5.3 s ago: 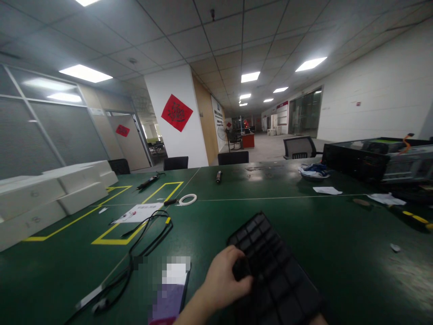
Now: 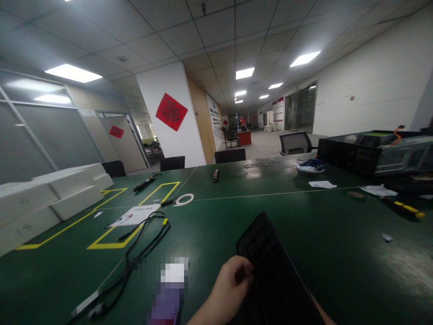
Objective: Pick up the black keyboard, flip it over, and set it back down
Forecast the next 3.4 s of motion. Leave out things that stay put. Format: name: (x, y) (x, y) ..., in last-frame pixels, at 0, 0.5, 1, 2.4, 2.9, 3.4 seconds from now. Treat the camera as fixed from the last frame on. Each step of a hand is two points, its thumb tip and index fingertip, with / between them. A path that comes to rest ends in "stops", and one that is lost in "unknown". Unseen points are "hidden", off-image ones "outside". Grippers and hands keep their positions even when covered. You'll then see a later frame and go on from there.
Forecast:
black keyboard-like grid tray: (274, 275) (274, 275) (254, 256) (193, 221) stops
left hand: (248, 281)/(252, 276) (250, 280)/(249, 266) (234, 257)/(232, 245) (158, 260)/(167, 248) (156, 263)/(158, 263) (178, 222)/(178, 226)

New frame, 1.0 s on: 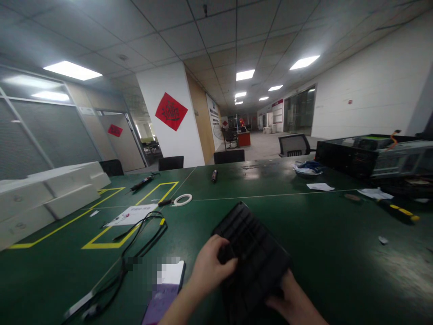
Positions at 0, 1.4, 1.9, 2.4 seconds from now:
black keyboard-like grid tray: (252, 257) (191, 221) stops
left hand: (231, 258)/(229, 247) (154, 261)/(163, 249) (152, 264)/(154, 263) (175, 223)/(176, 226)

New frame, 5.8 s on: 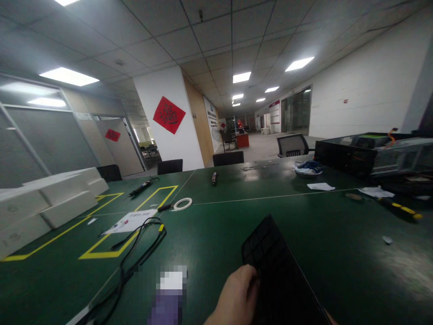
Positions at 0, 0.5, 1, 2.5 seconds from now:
black keyboard-like grid tray: (279, 278) (279, 276) (260, 263) (232, 256)
left hand: (255, 283)/(261, 287) (259, 290)/(255, 272) (244, 270)/(239, 260) (189, 241)/(191, 243)

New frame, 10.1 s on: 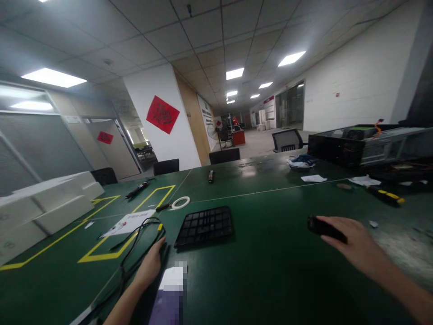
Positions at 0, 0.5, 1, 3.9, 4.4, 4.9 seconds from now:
black keyboard-like grid tray: (205, 227) (205, 227) (206, 225) (283, 271) (283, 270) (259, 254)
small black handheld device: (326, 229) (393, 257) (285, 247) hidden hidden hidden
left hand: (156, 256)/(165, 239) (160, 253)/(158, 257) (211, 224)/(205, 229) (255, 276)/(261, 272) (252, 268)/(252, 259) (241, 253)/(236, 244)
right hand: (324, 237)/(318, 220) (392, 260)/(392, 248) (284, 254)/(279, 237) unknown

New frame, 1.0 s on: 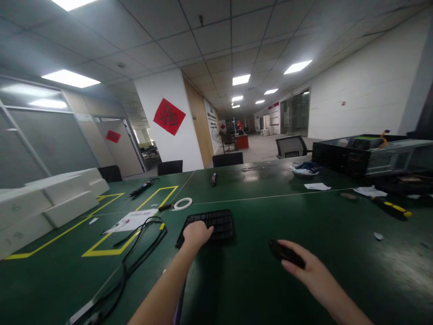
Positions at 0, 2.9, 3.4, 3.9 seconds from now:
black keyboard-like grid tray: (207, 227) (284, 278) (283, 276) (260, 259)
left hand: (212, 227)/(207, 231) (255, 281)/(261, 277) (252, 272)/(253, 263) (242, 257)/(236, 248)

